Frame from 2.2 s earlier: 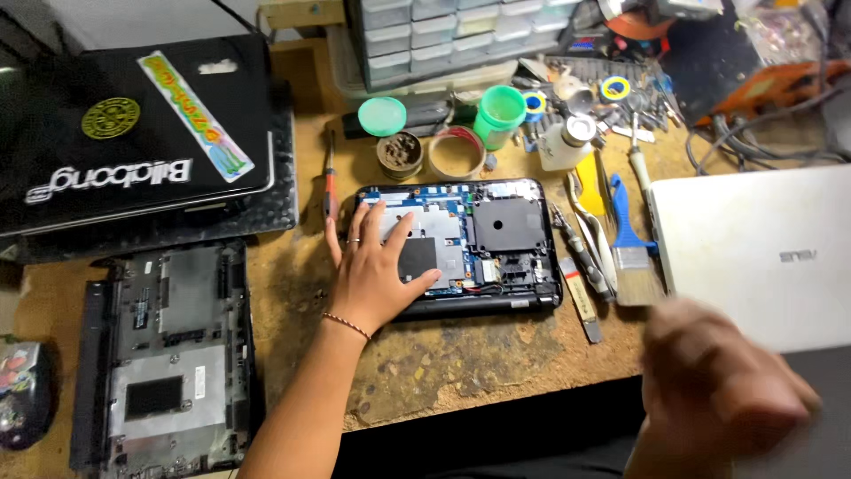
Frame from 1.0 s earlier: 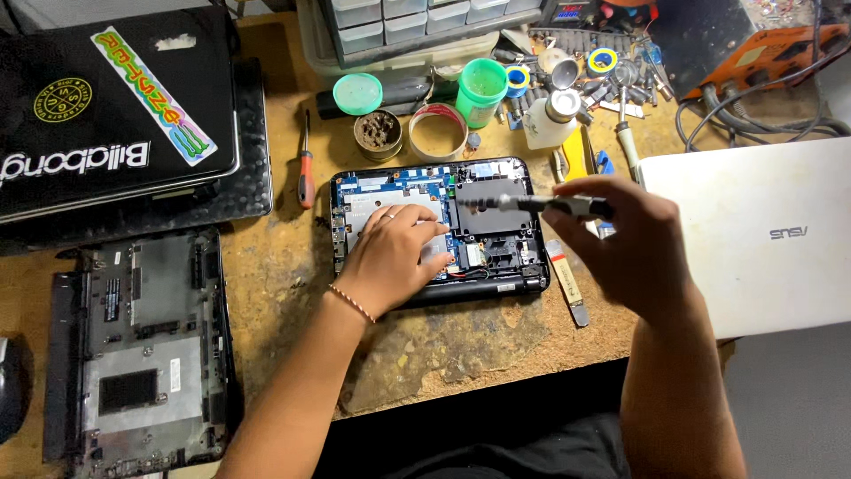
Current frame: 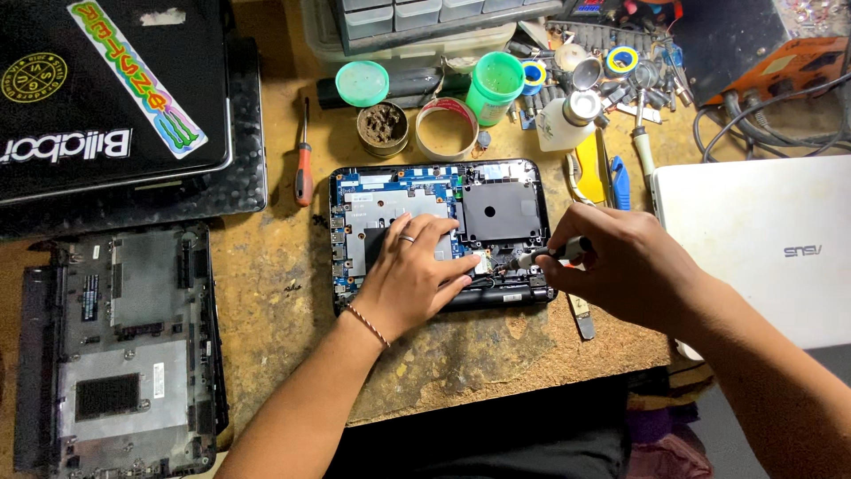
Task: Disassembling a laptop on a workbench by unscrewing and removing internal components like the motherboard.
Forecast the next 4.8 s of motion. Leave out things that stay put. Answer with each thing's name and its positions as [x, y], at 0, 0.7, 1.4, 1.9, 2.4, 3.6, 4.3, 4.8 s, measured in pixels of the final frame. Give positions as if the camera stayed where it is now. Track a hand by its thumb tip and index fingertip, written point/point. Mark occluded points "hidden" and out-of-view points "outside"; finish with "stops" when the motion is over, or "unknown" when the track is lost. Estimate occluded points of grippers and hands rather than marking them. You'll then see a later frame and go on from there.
black and silver precision screwdriver: [548, 254] [540, 250] [540, 249] [535, 248] [533, 252] [533, 254] [539, 258] [607, 198]
left hand: [466, 281]/[476, 263] [471, 314]/[477, 267] [469, 313]/[479, 266] [469, 312]/[479, 268] [466, 311]/[478, 267] [473, 297]/[475, 259] [480, 276]/[478, 263] [332, 263]/[333, 262]
right hand: [543, 267]/[562, 252] [540, 262]/[555, 245] [539, 258]/[550, 243] [541, 255]/[550, 241] [535, 256]/[534, 241] [534, 268]/[525, 229] [554, 258]/[564, 251] [653, 219]/[646, 203]

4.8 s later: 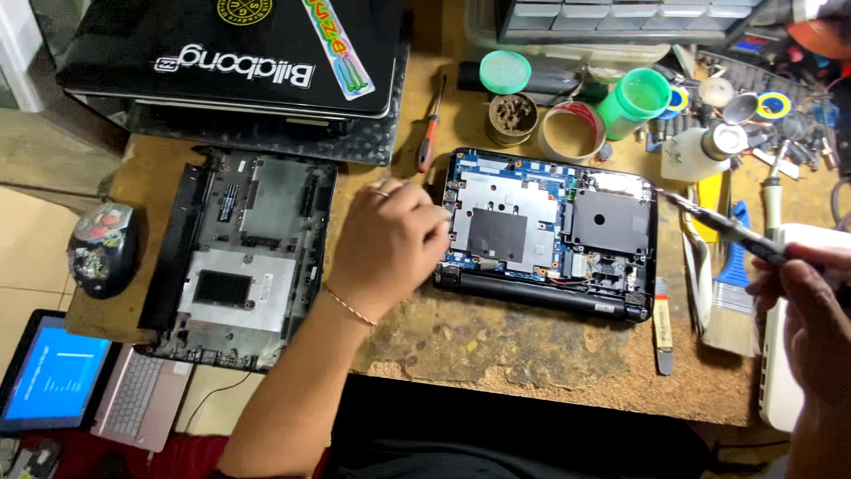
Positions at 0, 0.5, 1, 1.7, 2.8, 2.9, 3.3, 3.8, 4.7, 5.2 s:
black and silver precision screwdriver: [735, 232] [663, 248] [668, 278] [598, 259] [566, 289] [571, 289] [566, 283] [565, 282] [592, 296] [714, 375]
long black laptop battery: [539, 295] [539, 295] [539, 295] [539, 295] [539, 295] [539, 295] [539, 295] [539, 295] [548, 296] [549, 244]
left hand: [446, 222]/[445, 222] [403, 205]/[403, 219] [396, 205]/[396, 210] [553, 276]/[551, 262] [542, 290]/[534, 282] [544, 289]/[535, 282] [544, 287]/[533, 284] [543, 287]/[527, 288] [541, 305]/[545, 274] [521, 279]/[519, 248]
right hand: [778, 266]/[773, 249] [667, 284]/[665, 262] [635, 297]/[654, 285] [586, 283]/[592, 250] [565, 302]/[569, 274] [565, 301]/[571, 276] [564, 294]/[563, 275] [563, 292]/[561, 275] [590, 314]/[594, 287] [639, 323]/[667, 305]

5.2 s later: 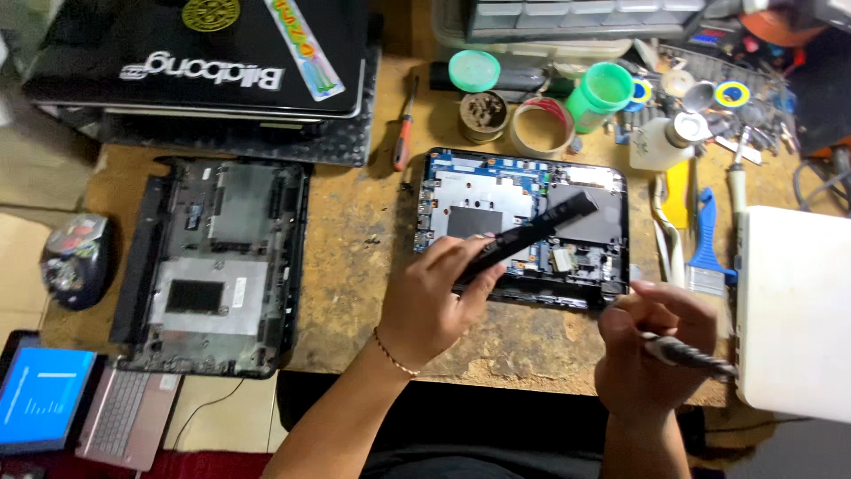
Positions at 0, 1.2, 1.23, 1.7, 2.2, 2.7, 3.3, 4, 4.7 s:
black and silver precision screwdriver: [681, 354] [561, 260] [561, 261] [595, 223] [631, 219] [609, 263] [506, 248] [467, 187] [448, 184]
long black laptop battery: [521, 237] [255, 253] stops
left hand: [495, 272]/[492, 242] [339, 250]/[305, 214] [361, 256]/[333, 221] [469, 297]/[472, 257] [473, 315]/[472, 271] [430, 287]/[433, 266] [423, 273]/[420, 252] [417, 254]/[427, 226] [415, 248]/[423, 224]
right hand: [610, 308]/[634, 289] [572, 278]/[579, 262] [573, 279]/[579, 263] [595, 236]/[604, 221] [658, 238]/[651, 233] [624, 272]/[640, 264] [512, 259]/[522, 245] [476, 191]/[481, 173] [451, 182]/[461, 174]

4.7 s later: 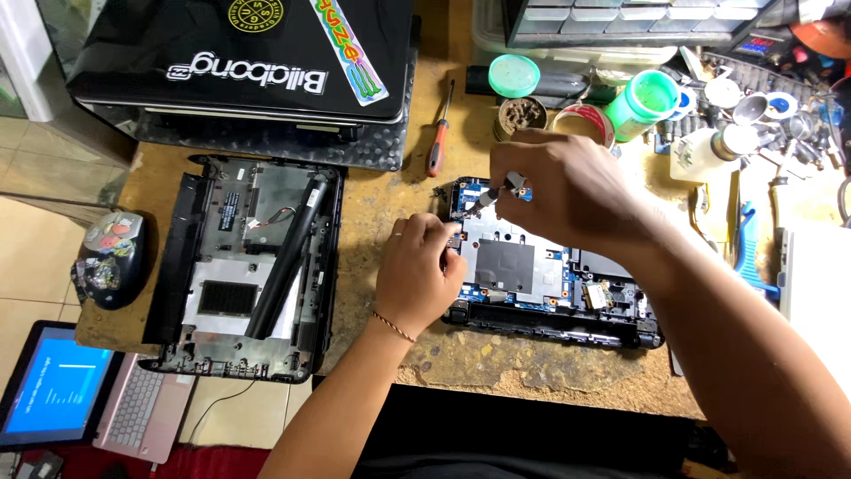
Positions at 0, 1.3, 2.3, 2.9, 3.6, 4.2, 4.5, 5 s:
black and silver precision screwdriver: [492, 194] [467, 191] [493, 195] [532, 217] [560, 216] stops
left hand: [448, 255]/[456, 231] [485, 197]/[491, 189] [458, 221]/[461, 212] [406, 213]/[402, 219] [410, 213]/[405, 221] [413, 211]/[406, 219] [407, 213]/[404, 218] [471, 240]/[472, 238]
right hand: [496, 193]/[506, 185] [479, 189]/[480, 149] [498, 186]/[508, 176] [537, 221]/[551, 204] [564, 227]/[577, 206] stops

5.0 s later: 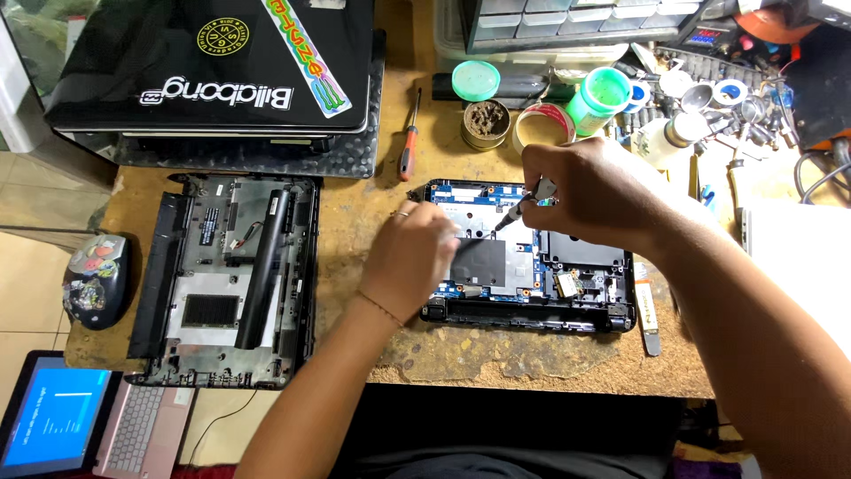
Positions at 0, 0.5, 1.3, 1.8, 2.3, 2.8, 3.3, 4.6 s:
black and silver precision screwdriver: [523, 206] [518, 212] [515, 217] [521, 216] [529, 212] [547, 265] [539, 267] [503, 280]
left hand: [446, 238]/[447, 237] [480, 257]/[479, 241] [478, 245]/[478, 237] [480, 245]/[478, 237] [483, 238]/[483, 230] [374, 217]/[370, 238] [357, 219]/[356, 215] [392, 214]/[393, 221]
right hand: [530, 213]/[537, 193] [520, 217]/[527, 203] [535, 219]/[507, 178] [533, 217]/[513, 178] [541, 202]/[559, 195] [541, 272]/[566, 259] [539, 266]/[551, 252] [520, 265]/[508, 240]

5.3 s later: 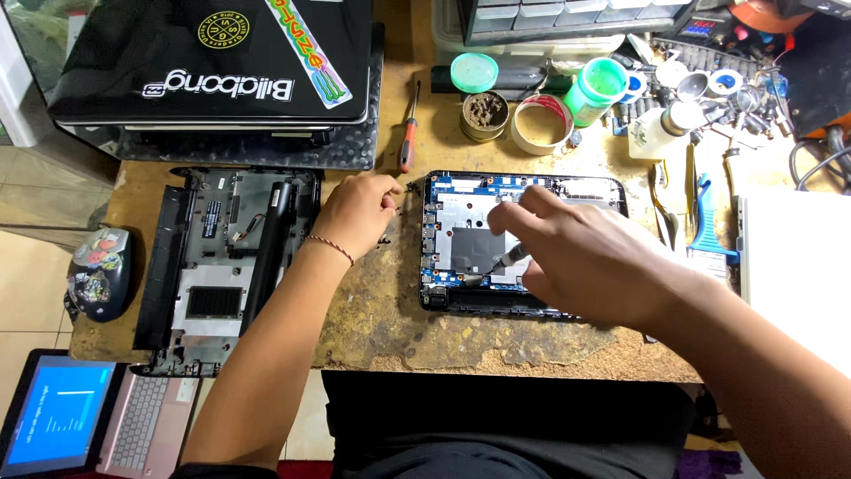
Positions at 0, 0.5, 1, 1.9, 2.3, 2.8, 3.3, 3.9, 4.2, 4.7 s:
black and silver precision screwdriver: [513, 255] [517, 252] [522, 252] [503, 251] [504, 254] [489, 260] [473, 265] [485, 261] [481, 263] [498, 254]
left hand: [385, 203]/[399, 196] [458, 265]/[455, 261] [481, 273]/[482, 272] [428, 243]/[426, 243] [403, 239]/[404, 240] [381, 216]/[382, 229] [389, 210]/[391, 225] [443, 264]/[441, 264] [454, 269]/[455, 266] [465, 269]/[466, 261]
right hand: [526, 263]/[512, 229] [524, 259]/[514, 225] [537, 261]/[530, 232] [512, 258]/[523, 247] [513, 259]/[524, 247] [499, 251]/[514, 257] [497, 257]/[473, 238] [490, 266]/[473, 234] [494, 265]/[485, 233] [510, 260]/[518, 245]

